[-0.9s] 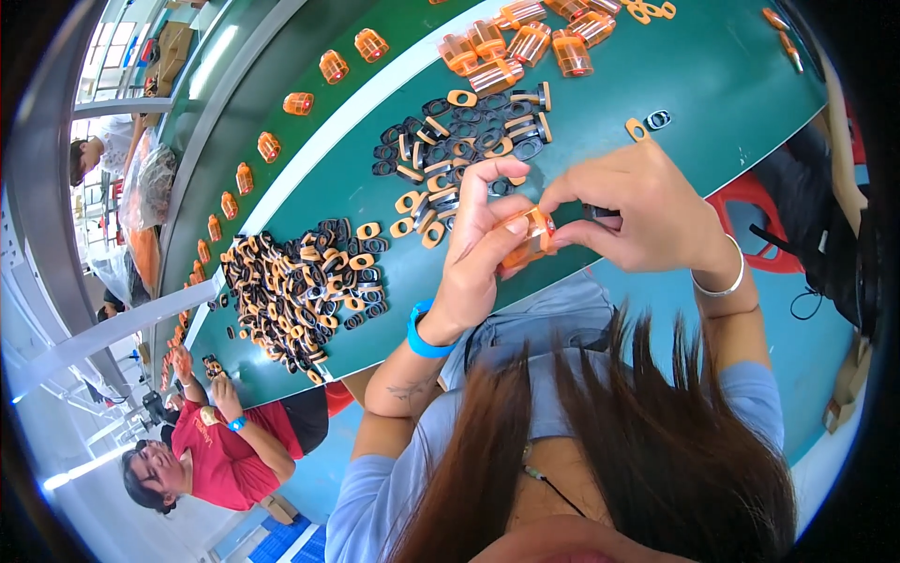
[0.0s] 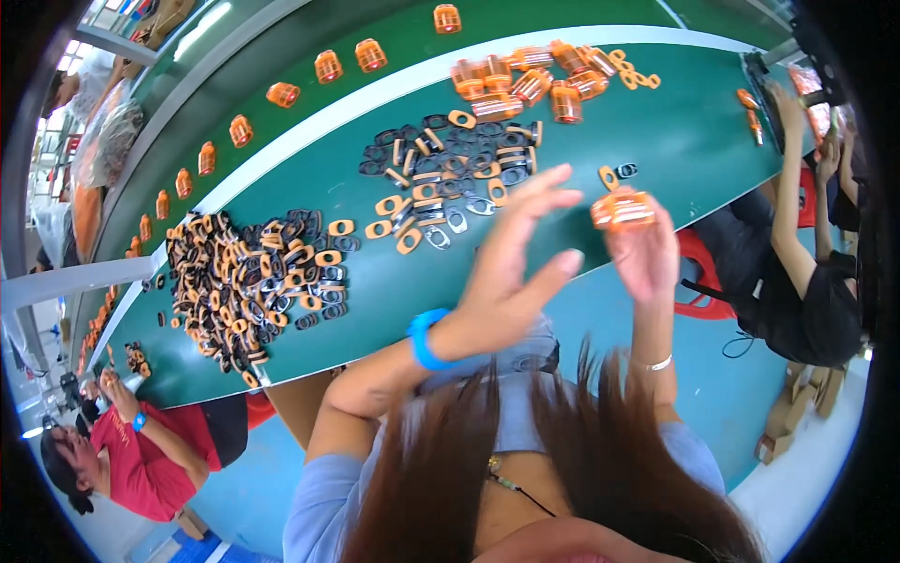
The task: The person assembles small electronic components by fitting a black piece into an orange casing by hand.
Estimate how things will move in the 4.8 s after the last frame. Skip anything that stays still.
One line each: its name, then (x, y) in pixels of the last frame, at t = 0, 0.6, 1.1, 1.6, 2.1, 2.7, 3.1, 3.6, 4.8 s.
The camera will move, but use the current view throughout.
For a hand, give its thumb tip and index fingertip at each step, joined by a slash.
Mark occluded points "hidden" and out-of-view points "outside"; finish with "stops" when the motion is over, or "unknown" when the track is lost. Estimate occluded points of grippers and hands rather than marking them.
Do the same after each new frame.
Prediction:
orange translucent casing: (623, 211) (633, 177) (622, 180) stops
orange translucent casing: (447, 18) (447, 18) (447, 18) (447, 18) (329, 217) (307, 328) (326, 327) (315, 320) (347, 302)
black and orange oval piece: hidden hidden hidden hidden hidden (361, 229) (402, 290) (402, 284) (335, 328)
right hand: (657, 199)/(623, 187) (653, 161)/(647, 143) (630, 124)/(615, 105) (464, 22)/(471, 10) (339, 221)/(300, 198) (355, 216)/(349, 206) (406, 284)/(394, 271) (409, 294)/(391, 269) (364, 323)/(321, 324)

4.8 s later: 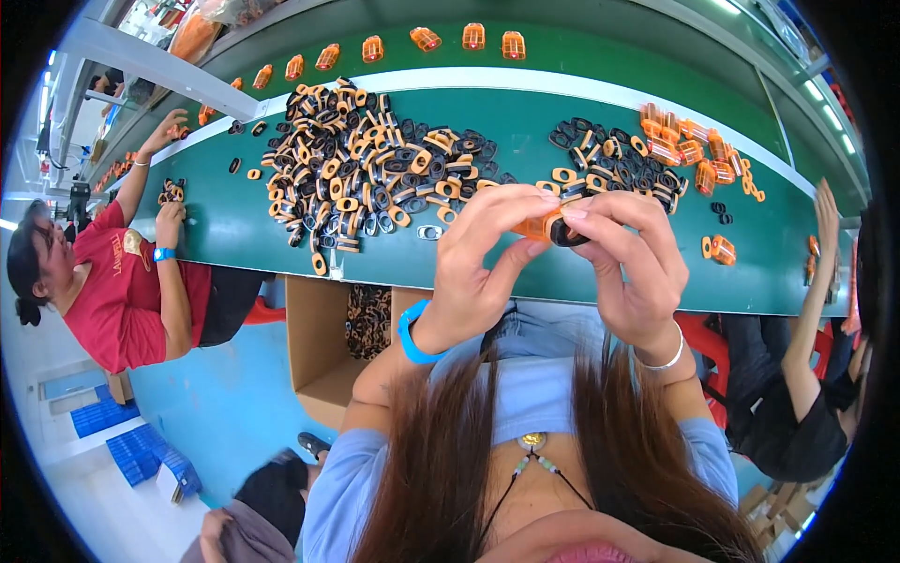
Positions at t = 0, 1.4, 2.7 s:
orange translucent casing: (537, 224) (556, 254) (526, 231)
black and orange oval piece: (565, 229) (583, 263) (549, 210)
left hand: (542, 243)/(547, 204) (542, 259)/(561, 232) (528, 231)/(539, 201)
right hand: (579, 241)/(578, 216) (592, 272)/(596, 246) (583, 232)/(555, 202)

